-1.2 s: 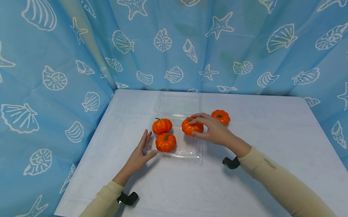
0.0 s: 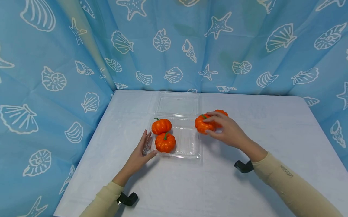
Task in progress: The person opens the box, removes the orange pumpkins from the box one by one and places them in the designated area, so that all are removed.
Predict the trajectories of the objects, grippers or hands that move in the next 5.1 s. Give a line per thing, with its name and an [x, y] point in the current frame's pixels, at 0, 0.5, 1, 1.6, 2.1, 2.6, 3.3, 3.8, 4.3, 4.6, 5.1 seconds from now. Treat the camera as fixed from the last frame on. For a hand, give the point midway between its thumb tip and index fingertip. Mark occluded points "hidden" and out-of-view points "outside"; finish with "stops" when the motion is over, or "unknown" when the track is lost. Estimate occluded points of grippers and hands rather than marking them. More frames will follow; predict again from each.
small orange pumpkin: [206, 124] [218, 122] [235, 121] [242, 121] [238, 120] stops
right hand: [206, 126] [218, 125] [234, 123] [241, 122] [236, 121] [234, 121] [235, 121] [235, 121] [232, 119] [228, 119] [214, 124]

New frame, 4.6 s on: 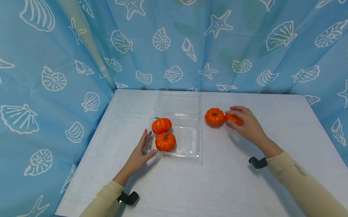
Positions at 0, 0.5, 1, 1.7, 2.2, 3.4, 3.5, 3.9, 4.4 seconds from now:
small orange pumpkin: [165, 142] [165, 142] [165, 142] [165, 142] [165, 142] [166, 142] [167, 142] [177, 139] [181, 135]
right hand: [228, 118] [214, 123] [201, 127] [186, 131] [176, 135] [169, 143] [170, 143] [179, 140] [182, 137]

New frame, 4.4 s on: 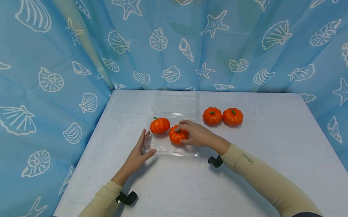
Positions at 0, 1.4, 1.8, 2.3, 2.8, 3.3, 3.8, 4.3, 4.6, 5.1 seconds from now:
small orange pumpkin: [179, 135] [180, 134] [184, 131] [190, 129] [200, 128] [208, 126] [215, 130] stops
right hand: [180, 137] [182, 134] [186, 132] [191, 131] [200, 128] [208, 127] [214, 131] [214, 132] [214, 131] [215, 129]

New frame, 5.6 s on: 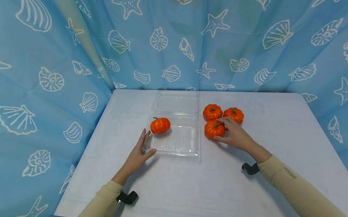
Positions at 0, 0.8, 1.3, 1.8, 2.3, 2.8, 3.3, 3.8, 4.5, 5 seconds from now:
right hand: [217, 128] [217, 128] [217, 124] [210, 118] [199, 115] [186, 111] [176, 112] [169, 116] [162, 122] [163, 127]

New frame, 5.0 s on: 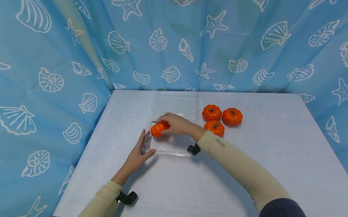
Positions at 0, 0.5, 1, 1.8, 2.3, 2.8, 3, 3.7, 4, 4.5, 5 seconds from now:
small orange pumpkin: [160, 129] [162, 131] [166, 135] [179, 138] [180, 138] [183, 134] [186, 132] [199, 128] [205, 128] [223, 125] [237, 129]
right hand: [162, 128] [163, 130] [168, 135] [181, 140] [182, 140] [185, 136] [188, 135] [201, 131] [207, 130] [225, 127] [237, 131]

